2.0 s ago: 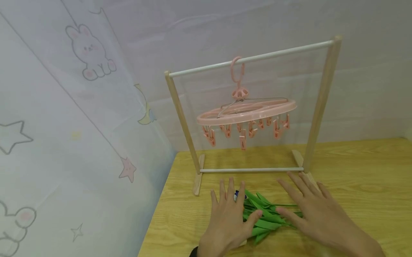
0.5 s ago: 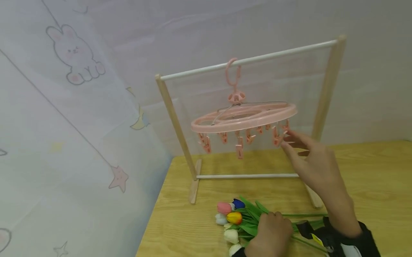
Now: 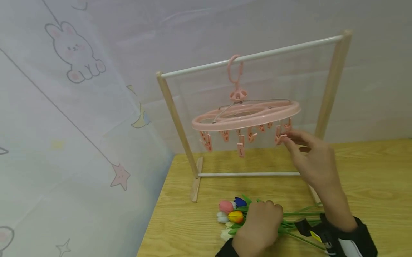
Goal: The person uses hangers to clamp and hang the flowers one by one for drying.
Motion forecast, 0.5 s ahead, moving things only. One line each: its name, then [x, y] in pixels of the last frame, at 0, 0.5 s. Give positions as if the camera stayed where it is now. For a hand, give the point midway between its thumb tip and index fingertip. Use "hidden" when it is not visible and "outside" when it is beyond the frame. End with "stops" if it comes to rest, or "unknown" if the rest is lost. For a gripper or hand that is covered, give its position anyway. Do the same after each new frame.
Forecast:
left hand: [280, 227] [266, 213]

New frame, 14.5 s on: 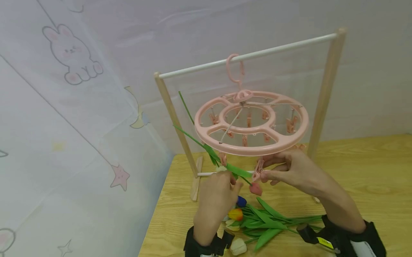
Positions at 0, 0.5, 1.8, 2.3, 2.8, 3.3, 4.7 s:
orange-yellow tulip: [274, 219] [275, 219] [255, 215] [231, 202] [228, 192] [244, 178] [245, 176]
left hand: [244, 187] [282, 225] [256, 213] [231, 204] [224, 191] [240, 186] [257, 179]

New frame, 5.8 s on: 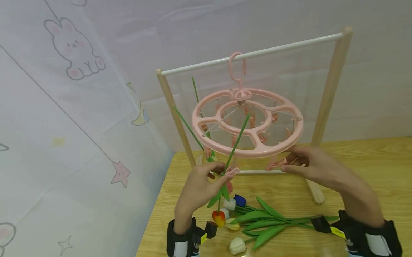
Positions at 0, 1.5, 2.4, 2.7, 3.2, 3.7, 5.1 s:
white tulip: [279, 226] [279, 226] [274, 222] [270, 219] [265, 208] [252, 202] [240, 173]

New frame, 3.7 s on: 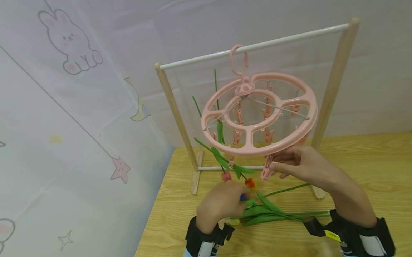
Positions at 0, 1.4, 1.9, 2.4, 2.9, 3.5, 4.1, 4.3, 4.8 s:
white tulip: [254, 200] [242, 170] [247, 170] [249, 171] [251, 170] [247, 170] [230, 168] [225, 167] [216, 165]
left hand: [252, 205] [247, 178] [252, 178] [255, 178] [259, 179] [259, 177] [241, 172] [237, 171] [227, 169]
right hand: [275, 162] [273, 165] [271, 163] [271, 161] [272, 163] [267, 162] [298, 143] [293, 140] [290, 152]

